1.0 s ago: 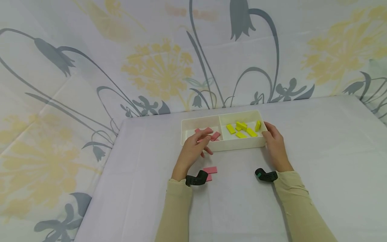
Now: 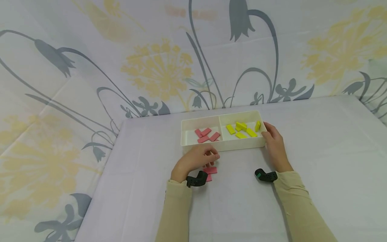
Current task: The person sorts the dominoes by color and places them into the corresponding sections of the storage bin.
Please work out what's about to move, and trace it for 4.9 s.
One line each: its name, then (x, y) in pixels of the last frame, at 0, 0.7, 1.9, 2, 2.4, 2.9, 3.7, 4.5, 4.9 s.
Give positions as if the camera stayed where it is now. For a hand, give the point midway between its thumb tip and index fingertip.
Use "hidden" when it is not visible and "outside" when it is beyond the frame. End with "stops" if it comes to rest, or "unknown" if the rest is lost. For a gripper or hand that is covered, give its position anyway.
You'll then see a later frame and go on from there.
pink domino: (210, 171) (211, 171) hidden hidden hidden hidden (214, 167) (212, 157) (208, 153)
left hand: (219, 158) (214, 168) (216, 163) (215, 162) (215, 160) (216, 162) (216, 160) (213, 154) (211, 147)

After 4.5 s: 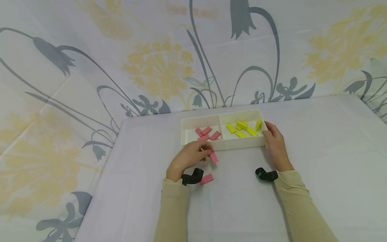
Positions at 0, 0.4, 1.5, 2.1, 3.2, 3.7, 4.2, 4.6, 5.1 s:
pink domino: (213, 157) (209, 152) (195, 132) (193, 134) stops
left hand: (213, 153) (211, 146) (193, 134) (190, 135) (197, 135) (199, 134) (200, 139) (207, 151) (217, 162)

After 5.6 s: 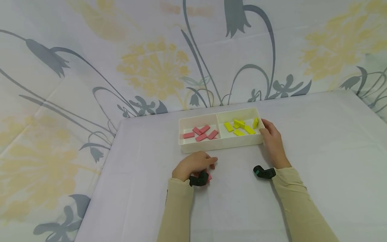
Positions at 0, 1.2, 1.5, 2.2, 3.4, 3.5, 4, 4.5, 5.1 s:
pink domino: (209, 177) (210, 178) (208, 177) (202, 175) (199, 167) (200, 169) (198, 174) (198, 176) (200, 168)
left hand: (216, 165) (223, 167) (220, 165) (213, 159) (210, 155) (210, 156) (211, 157) (210, 158) (207, 153)

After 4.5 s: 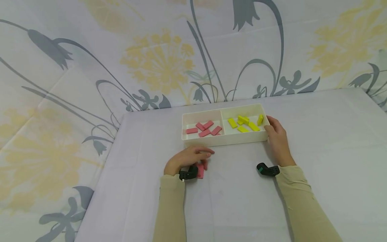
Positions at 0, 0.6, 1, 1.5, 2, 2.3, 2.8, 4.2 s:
pink domino: (201, 172) (203, 165) (202, 165) (202, 164) (194, 145) (189, 138) (188, 134) (192, 135)
left hand: (213, 155) (210, 150) (210, 150) (210, 149) (198, 135) (191, 130) (187, 130) (193, 129)

